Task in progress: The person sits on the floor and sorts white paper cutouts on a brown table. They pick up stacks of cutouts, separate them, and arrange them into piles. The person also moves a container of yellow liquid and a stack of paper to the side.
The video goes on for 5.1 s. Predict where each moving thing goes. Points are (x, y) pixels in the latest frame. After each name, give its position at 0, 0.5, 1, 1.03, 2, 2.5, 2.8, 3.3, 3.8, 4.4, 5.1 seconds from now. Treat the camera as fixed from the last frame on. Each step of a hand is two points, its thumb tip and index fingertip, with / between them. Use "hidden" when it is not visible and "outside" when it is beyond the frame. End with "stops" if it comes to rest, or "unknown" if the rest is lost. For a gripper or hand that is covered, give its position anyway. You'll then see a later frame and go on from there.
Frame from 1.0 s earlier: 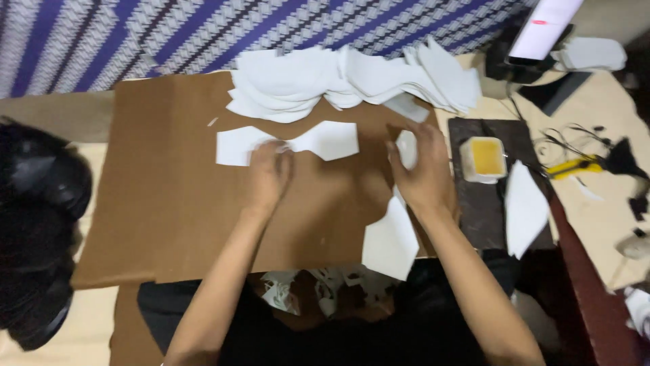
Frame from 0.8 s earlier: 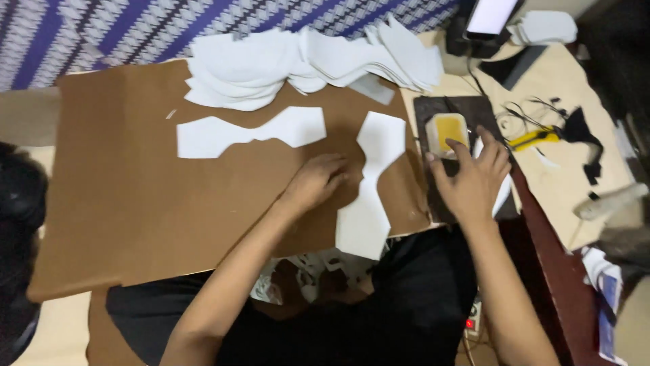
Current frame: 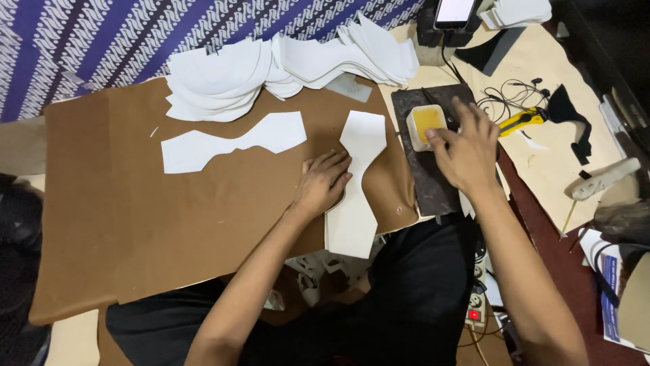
left hand: (352, 174)/(351, 159) (354, 185)/(357, 163) (352, 198)/(355, 166) (352, 200)/(355, 166) (350, 202)/(353, 166) (350, 209)/(351, 167) stops
right hand: (429, 134)/(433, 135) (430, 145)/(442, 143) (390, 171)/(385, 153) (391, 170)/(386, 152) (387, 169)/(378, 151) (378, 185)/(368, 177) (377, 190)/(367, 186) (382, 202)/(366, 201) (382, 227)/(375, 224) (397, 226)/(393, 218) (432, 144)/(433, 139)

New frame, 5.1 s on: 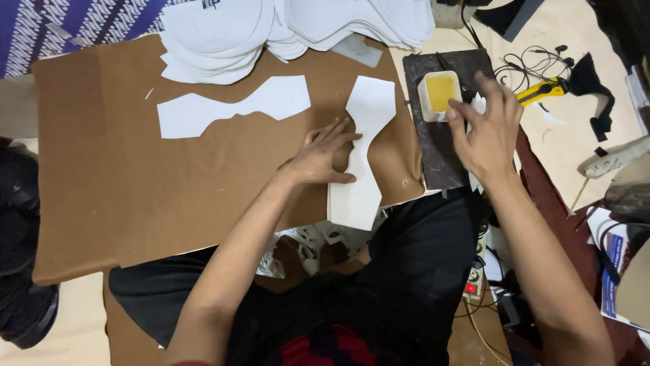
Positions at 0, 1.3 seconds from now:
right hand: (448, 112)/(449, 107) (399, 198)/(384, 195)

